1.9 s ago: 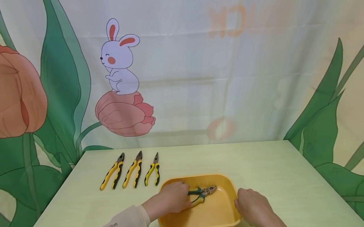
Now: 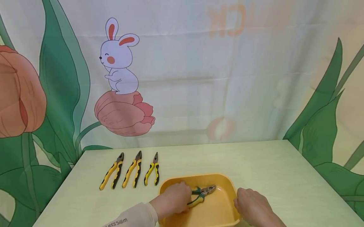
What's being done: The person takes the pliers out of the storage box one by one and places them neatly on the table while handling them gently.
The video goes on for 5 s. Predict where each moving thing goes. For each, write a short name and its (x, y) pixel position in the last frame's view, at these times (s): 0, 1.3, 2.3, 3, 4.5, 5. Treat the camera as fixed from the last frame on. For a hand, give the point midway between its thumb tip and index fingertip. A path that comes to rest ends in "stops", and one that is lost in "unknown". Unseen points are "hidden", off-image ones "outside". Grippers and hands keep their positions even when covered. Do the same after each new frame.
green and yellow pliers: (197, 194) (199, 194) (201, 191) (203, 191) (203, 182) (192, 168)
left hand: (183, 195) (189, 195) (195, 189) (197, 187) (190, 180) (181, 168)

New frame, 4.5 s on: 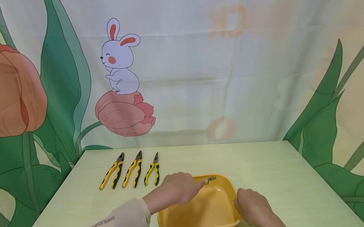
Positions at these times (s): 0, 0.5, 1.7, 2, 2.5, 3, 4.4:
green and yellow pliers: (204, 182) (193, 168) (172, 153) (169, 152) (165, 149) (165, 149) hidden
left hand: (190, 180) (182, 168) (166, 154) (163, 152) (161, 150) (162, 150) (170, 153)

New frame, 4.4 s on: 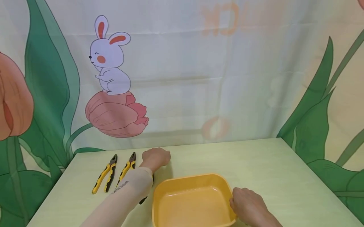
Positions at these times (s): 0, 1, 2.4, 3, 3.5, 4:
left hand: (164, 153) (167, 155) (168, 155) (168, 158) (170, 160) (170, 161)

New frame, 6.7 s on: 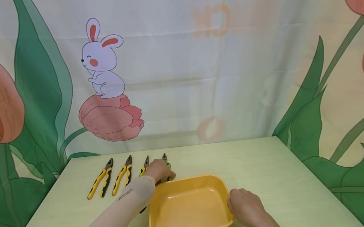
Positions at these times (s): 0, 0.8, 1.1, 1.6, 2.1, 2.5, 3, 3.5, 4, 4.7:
left hand: (168, 169) (165, 168) (164, 168) (161, 168) (159, 166) (157, 166) (151, 164) (149, 170) (143, 174) (133, 178)
right hand: (224, 196) (224, 196) (223, 196) (222, 196) (220, 195) (216, 185) (213, 179) (209, 177) (207, 175) (211, 171)

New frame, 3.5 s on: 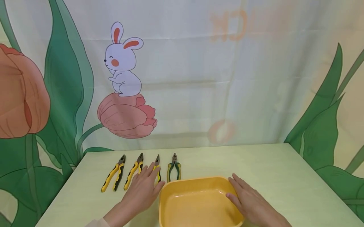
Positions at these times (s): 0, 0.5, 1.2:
left hand: (161, 167) (154, 171) (145, 174)

